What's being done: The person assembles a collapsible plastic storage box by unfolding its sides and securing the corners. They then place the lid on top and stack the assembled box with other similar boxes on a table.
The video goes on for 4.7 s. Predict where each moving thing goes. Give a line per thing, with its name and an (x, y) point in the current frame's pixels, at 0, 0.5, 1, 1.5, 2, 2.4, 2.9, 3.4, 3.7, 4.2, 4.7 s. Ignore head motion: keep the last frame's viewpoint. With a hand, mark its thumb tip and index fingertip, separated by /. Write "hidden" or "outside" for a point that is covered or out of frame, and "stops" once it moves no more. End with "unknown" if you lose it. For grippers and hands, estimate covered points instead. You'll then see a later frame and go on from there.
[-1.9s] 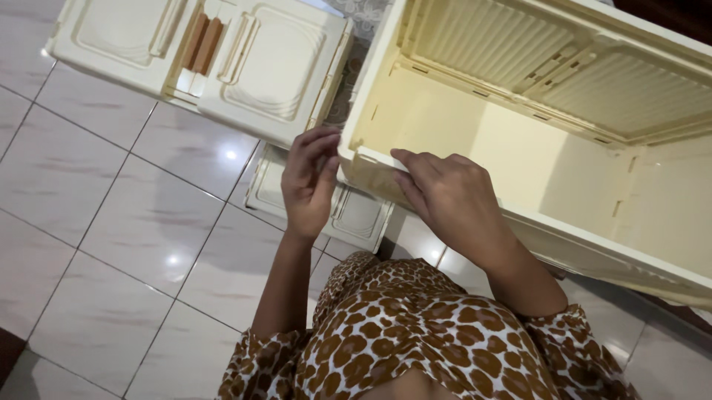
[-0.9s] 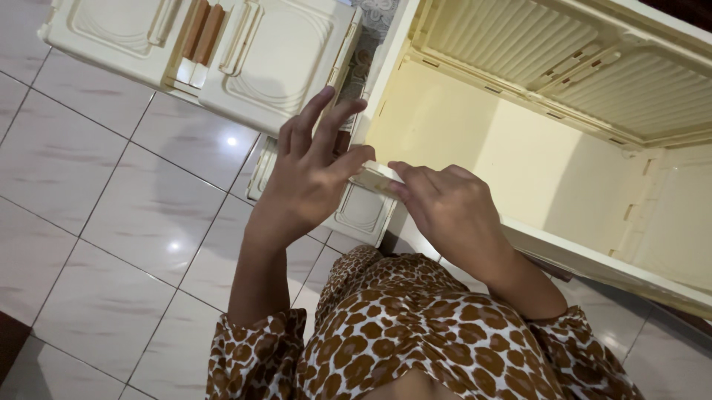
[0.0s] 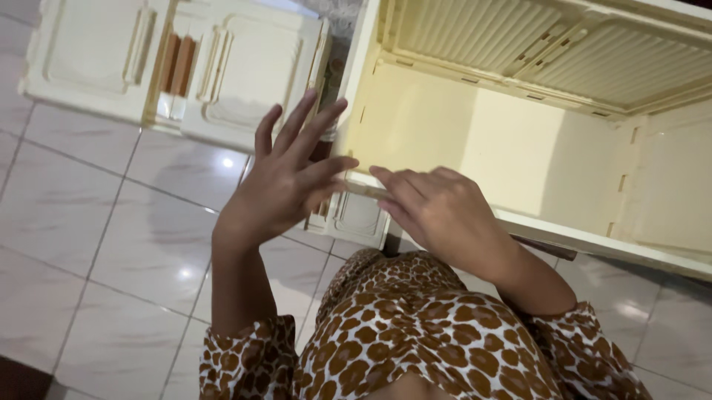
assembled cream plastic storage box: (528, 133) (549, 115) (528, 109) (560, 97) (560, 103) (538, 107) (538, 107) (500, 113) (488, 109) (481, 105) (493, 96)
left hand: (345, 188)/(348, 166) (463, 238)/(471, 188) (642, 264)/(648, 224) (667, 244)/(659, 229) (676, 238)/(661, 228) (605, 227)/(598, 190) (307, 155)/(297, 131) (335, 143)/(334, 128) (347, 150)/(355, 139) (355, 147)/(354, 126) (343, 151)/(337, 126)
right hand: (381, 207)/(378, 171) (521, 251)/(535, 207) (685, 261)/(708, 239) (667, 245)/(692, 222) (675, 239)/(697, 219) (652, 235)/(678, 217) (424, 206)/(428, 167) (338, 146)/(360, 134) (352, 156)/(378, 151) (348, 154)/(358, 133) (346, 147)/(355, 136)

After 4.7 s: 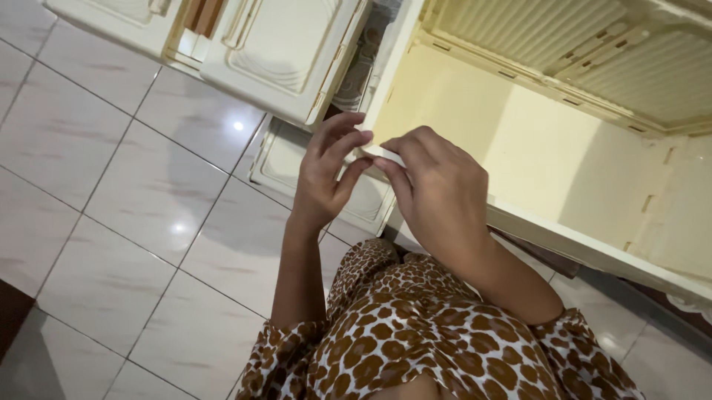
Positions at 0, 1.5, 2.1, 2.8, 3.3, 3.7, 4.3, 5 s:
assembled cream plastic storage box: (551, 128) (505, 116) (539, 122) (588, 140) (580, 139) (598, 145) (645, 200) outside
left hand: (371, 160)/(369, 134) (308, 163)/(316, 142) (315, 164)/(321, 150) (385, 197)/(377, 179) (428, 234)/(420, 195) (409, 147)/(428, 148) (441, 163)/(446, 179) (589, 246)/(611, 195)
right hand: (379, 162)/(390, 150) (581, 257)/(596, 245) (582, 249)/(580, 237) (519, 219)/(524, 201) (546, 227)/(565, 212) (627, 255)/(613, 235) (685, 318)/(666, 290) outside

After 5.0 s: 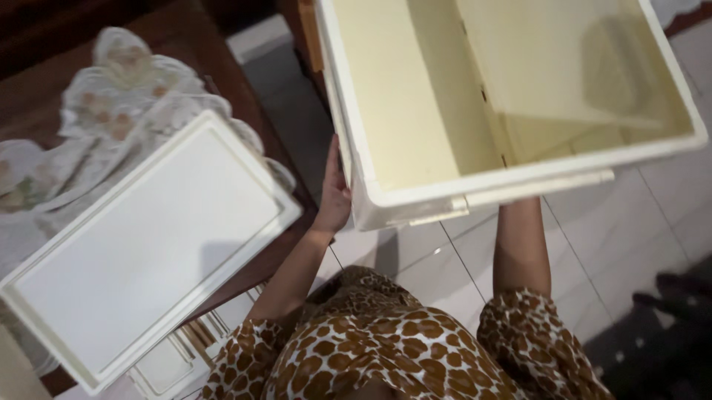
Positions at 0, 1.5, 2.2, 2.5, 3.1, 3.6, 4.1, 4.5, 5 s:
assembled cream plastic storage box: (495, 94) (607, 92) (588, 66) (505, 33) stops
cream rectangular plastic lid: (150, 250) (150, 250) (150, 250) (150, 250) (242, 181) (247, 182) (223, 169) (276, 114) (423, 59)
left hand: (365, 177)/(335, 136) (456, 162)/(461, 154) (420, 181)/(427, 170) (312, 200)/(321, 191) (170, 293)/(145, 310) (155, 310)/(162, 302) (96, 318)/(80, 311) (87, 260)/(85, 237) (234, 76)/(147, 43)
right hand: (531, 101)/(510, 89) (561, 184)/(555, 169) (538, 168)/(524, 156) (433, 174)/(428, 169) (364, 147)/(366, 130) (364, 147)/(366, 138) (384, 144)/(384, 130) (486, 140)/(471, 126) (642, 189)/(610, 156)

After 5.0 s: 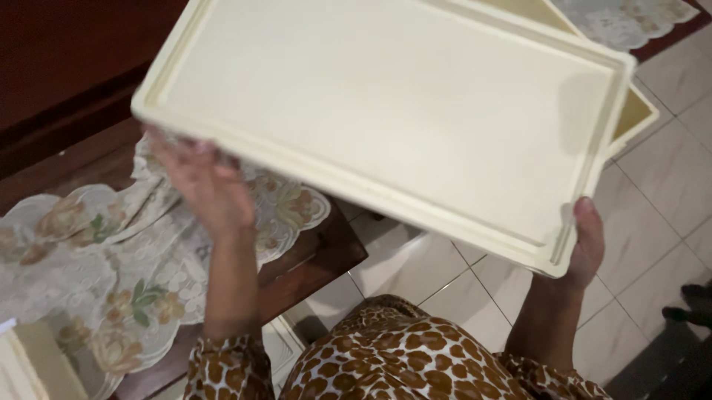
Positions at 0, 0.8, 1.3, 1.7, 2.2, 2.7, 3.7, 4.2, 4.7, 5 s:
cream rectangular plastic lid: (389, 106) (594, 73) (572, 77) (520, 93) (478, 126) (486, 167) (478, 156) (470, 125) hidden hidden
left hand: (205, 142)/(142, 123) (475, 131)/(451, 76) (470, 151)/(435, 89) (464, 165)/(423, 103) (436, 204)/(380, 133) (439, 228)/(392, 160) (420, 222)/(392, 160) (319, 284)/(280, 247) (198, 365)/(161, 359) outside
right hand: (588, 204)/(558, 175) (674, 165)/(655, 138) (648, 162)/(640, 126) (599, 180)/(586, 166) (539, 220)/(589, 192) (516, 259)/(576, 240) (491, 271)/(506, 243) (394, 276)/(392, 259) (245, 312)/(235, 306) (198, 356)/(183, 351)

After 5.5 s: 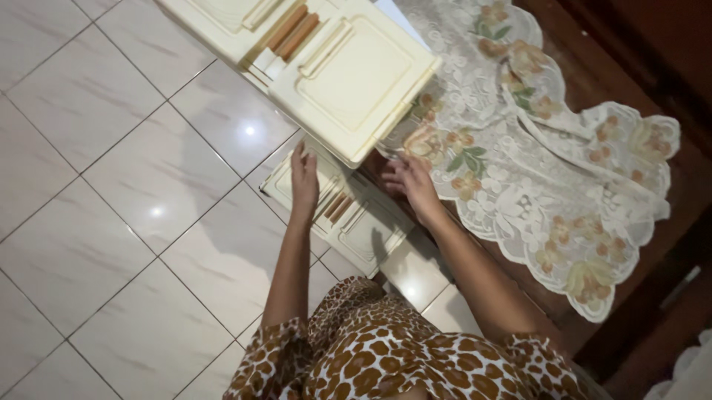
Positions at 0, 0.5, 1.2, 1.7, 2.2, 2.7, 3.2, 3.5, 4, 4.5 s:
collapsible cream box with brown door handles: (295, 39) (296, 26) (299, 23) (341, 62) (440, 149) (503, 205) (498, 209) (512, 212) stops
left hand: (313, 155)/(302, 141) (336, 127)/(312, 124) (329, 116)/(325, 118) (265, 124)/(278, 115) (275, 118)/(277, 98) (362, 157)/(362, 143) (365, 165)/(357, 155) (389, 176)/(368, 146) (471, 239)/(472, 193) (462, 226)/(474, 188)
right hand: (401, 168)/(397, 156) (381, 144)/(390, 130) (378, 117)/(377, 111) (433, 177)/(420, 166) (513, 284)/(497, 265) (555, 335)/(545, 315) (564, 326)/(551, 315) (573, 322)/(565, 311) (573, 305)/(598, 299) (477, 263)/(486, 255)

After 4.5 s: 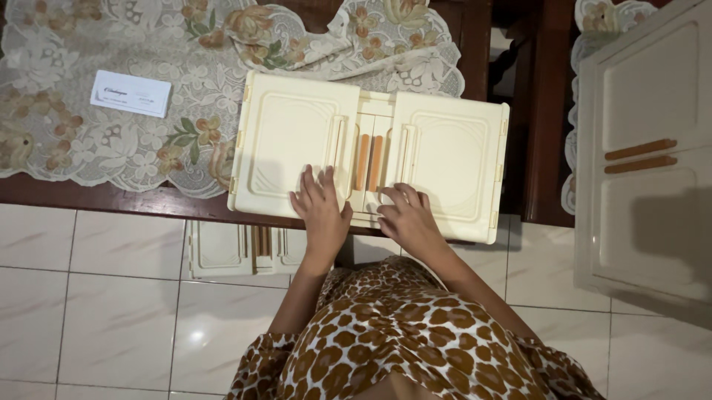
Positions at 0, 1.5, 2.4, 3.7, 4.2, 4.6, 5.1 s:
collapsible cream box with brown door handles: (369, 161) (361, 151) (360, 156) (369, 163) (365, 170) (362, 178) (349, 195)
left hand: (347, 203)/(328, 169) (176, 179)/(181, 172) (155, 187)/(149, 164) (192, 189)/(147, 160) (190, 208)/(134, 165) (190, 211)/(188, 173) (180, 215)/(167, 170)
right hand: (380, 224)/(382, 211) (548, 208)/(542, 198) (517, 183)/(533, 166) (386, 122)/(385, 103) (377, 114)/(383, 100) (354, 135)/(365, 112) (294, 179)/(306, 157)

